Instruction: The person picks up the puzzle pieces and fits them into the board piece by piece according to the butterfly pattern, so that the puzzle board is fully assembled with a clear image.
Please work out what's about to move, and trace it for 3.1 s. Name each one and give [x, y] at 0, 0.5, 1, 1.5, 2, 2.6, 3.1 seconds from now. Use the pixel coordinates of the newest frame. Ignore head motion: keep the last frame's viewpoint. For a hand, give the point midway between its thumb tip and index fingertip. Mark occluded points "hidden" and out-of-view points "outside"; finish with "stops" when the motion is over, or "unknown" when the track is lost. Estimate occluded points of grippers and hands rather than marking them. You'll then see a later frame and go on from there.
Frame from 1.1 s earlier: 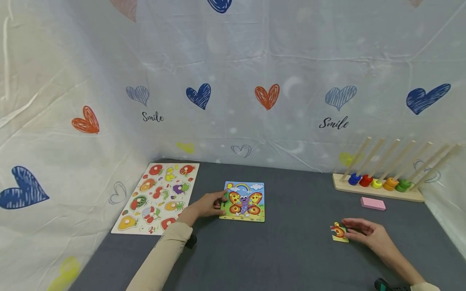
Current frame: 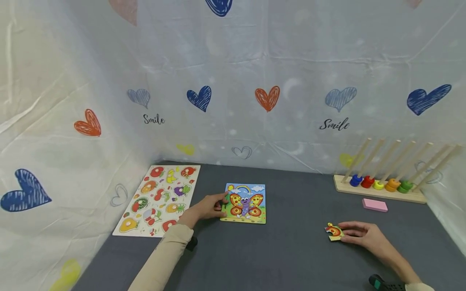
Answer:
butterfly wing puzzle piece: [334, 232] [331, 231] [322, 224] [297, 217] [275, 212] [256, 211] hidden
right hand: [339, 231] [336, 230] [326, 227] [300, 220] [278, 213] [260, 212] unknown

